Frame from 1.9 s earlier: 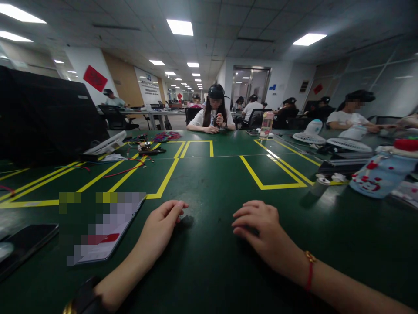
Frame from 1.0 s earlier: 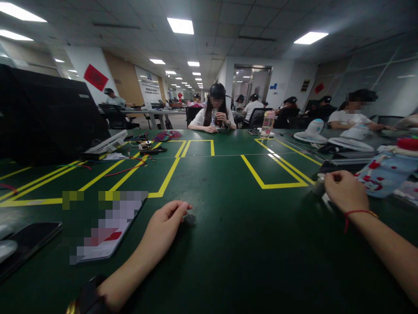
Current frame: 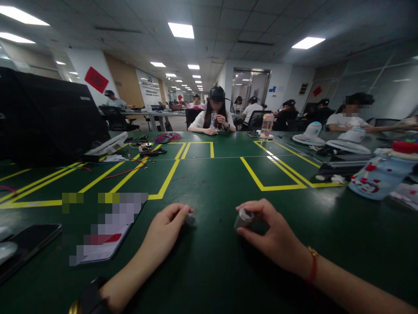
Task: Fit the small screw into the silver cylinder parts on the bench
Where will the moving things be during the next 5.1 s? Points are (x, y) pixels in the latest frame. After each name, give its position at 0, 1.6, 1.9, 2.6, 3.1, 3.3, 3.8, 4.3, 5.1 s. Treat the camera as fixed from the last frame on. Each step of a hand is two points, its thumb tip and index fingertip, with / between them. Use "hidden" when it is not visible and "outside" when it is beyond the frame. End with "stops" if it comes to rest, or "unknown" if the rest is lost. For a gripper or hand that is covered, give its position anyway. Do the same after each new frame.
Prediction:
silver metal cylinder: (243, 219) (300, 182) (322, 187) (322, 187) (322, 187) (322, 187) (322, 187) (254, 202) (233, 235)
left hand: (188, 206)/(192, 211) (190, 205)/(193, 206) (190, 206)/(193, 208) (193, 210)/(196, 212) (193, 210)/(196, 213) (193, 210)/(196, 213) (193, 211)/(196, 214) (194, 211)/(197, 214) (228, 223)/(233, 225)
right hand: (246, 229)/(246, 210) (291, 185)/(301, 178) (304, 179)/(318, 168) (305, 174)/(303, 173) (327, 176)/(328, 180) (326, 179)/(328, 181) (325, 181)/(329, 183) (258, 208)/(261, 193) (236, 250)/(235, 222)

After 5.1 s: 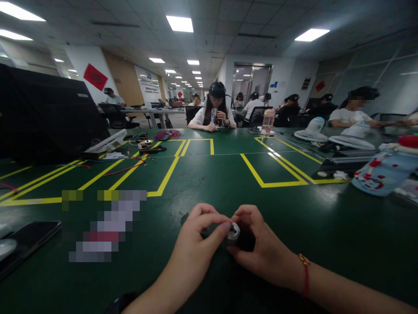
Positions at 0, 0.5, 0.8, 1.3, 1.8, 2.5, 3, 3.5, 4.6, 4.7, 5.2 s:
silver metal cylinder: (233, 232) (235, 232) (233, 232) (250, 209) hidden hidden (331, 185) (331, 185) (232, 231) (231, 233) (236, 232)
small black screw: hidden hidden hidden (225, 240) (224, 241) hidden hidden hidden (233, 229) (231, 230) (228, 238)
left hand: (227, 221)/(232, 222) (235, 227)/(240, 225) (222, 217)/(225, 217) (222, 233)/(225, 229) (187, 201)/(190, 203) (190, 204)/(193, 208) (190, 206)/(194, 209) (191, 206)/(194, 211) (212, 218)/(218, 212) (225, 225)/(231, 220) (221, 230)/(223, 229)
right hand: (236, 247)/(235, 219) (236, 248)/(234, 219) (237, 250)/(232, 220) (251, 212)/(252, 194) (310, 176)/(331, 163) (318, 169)/(316, 168) (337, 175)/(337, 175) (336, 175)/(340, 177) (237, 249)/(235, 221) (235, 250)/(236, 220) (242, 246)/(236, 226)

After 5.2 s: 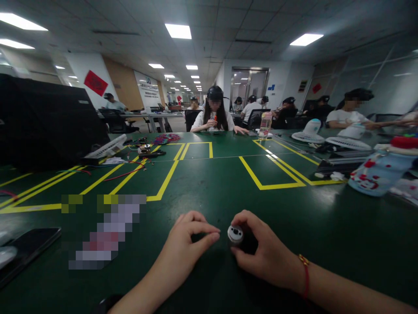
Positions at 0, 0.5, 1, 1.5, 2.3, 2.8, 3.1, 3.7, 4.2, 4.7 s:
silver metal cylinder: (235, 235) (283, 183) (319, 185) (319, 185) (319, 185) (317, 186) (295, 179) (229, 235) (236, 236) (290, 180)
left hand: (220, 233)/(222, 232) (191, 207)/(197, 210) (190, 207)/(194, 210) (191, 208)/(195, 211) (191, 210)/(195, 214) (192, 211)/(196, 214) (193, 211)/(197, 215) (217, 224)/(222, 220) (221, 240)/(226, 237) (200, 217)/(205, 218)
right hand: (241, 249)/(235, 229) (278, 188)/(287, 177) (269, 196)/(273, 181) (303, 170)/(303, 169) (323, 175)/(327, 176) (321, 178)/(325, 176) (292, 181)/(299, 172) (235, 254)/(231, 217) (240, 250)/(232, 230) (285, 185)/(289, 173)

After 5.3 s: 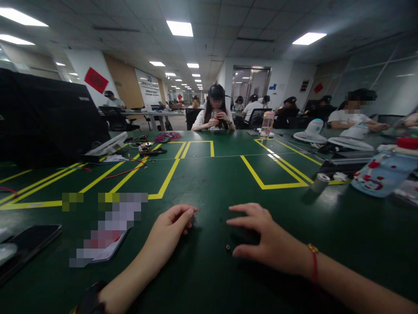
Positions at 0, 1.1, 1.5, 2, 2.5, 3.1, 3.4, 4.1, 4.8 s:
silver metal cylinder: (320, 183) (320, 183) (320, 181) (230, 235) (230, 241) (231, 242) (236, 237) (293, 177) (314, 180)
small black screw: (228, 248) hidden hidden hidden (232, 242) hidden hidden (219, 239) hidden
left hand: (194, 209)/(198, 211) (196, 212)/(199, 214) (196, 212)/(197, 210) (201, 233)/(202, 212) unknown
right hand: (242, 242)/(235, 223) (322, 174)/(324, 173) (307, 179)/(314, 172) (239, 265)/(226, 246) (234, 266)/(230, 232) (234, 264)/(229, 233) (241, 255)/(232, 232) (288, 181)/(293, 170) (223, 236)/(218, 232)

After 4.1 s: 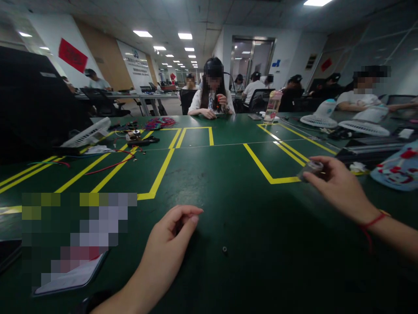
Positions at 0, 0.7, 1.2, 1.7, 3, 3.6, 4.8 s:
silver metal cylinder: (311, 171) (330, 172) (330, 172) (330, 172) (231, 218) (231, 219) (337, 170)
small black screw: (225, 250) hidden hidden hidden (232, 216) hidden (223, 229)
left hand: (198, 216)/(202, 213) (194, 212)/(196, 209) (194, 214)/(196, 211) (196, 215)/(198, 212) (204, 218)/(209, 215) (222, 207)/(226, 206) (196, 193)/(205, 199)
right hand: (304, 175)/(309, 162) (230, 248)/(223, 241) (331, 163)/(332, 164) (337, 163)/(337, 165) (233, 237)/(228, 209) (236, 237)/(231, 211) (254, 216)/(247, 198)

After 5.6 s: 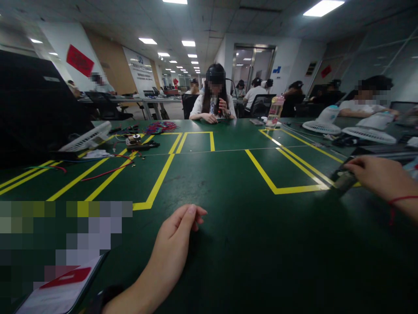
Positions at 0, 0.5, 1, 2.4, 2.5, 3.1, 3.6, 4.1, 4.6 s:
silver metal cylinder: (344, 181) (344, 181) hidden (233, 244) (231, 242) (271, 194) (308, 184) (337, 176) (337, 176)
left hand: (197, 206)/(207, 214) (198, 206)/(209, 216) (200, 206)/(209, 217) (231, 234)/(237, 236) (223, 225)/(227, 226) (212, 219)/(215, 216) (196, 203)/(200, 206) (199, 205)/(203, 211) (199, 206)/(204, 211)
right hand: (346, 168)/(349, 170) (350, 170)/(357, 172) unknown

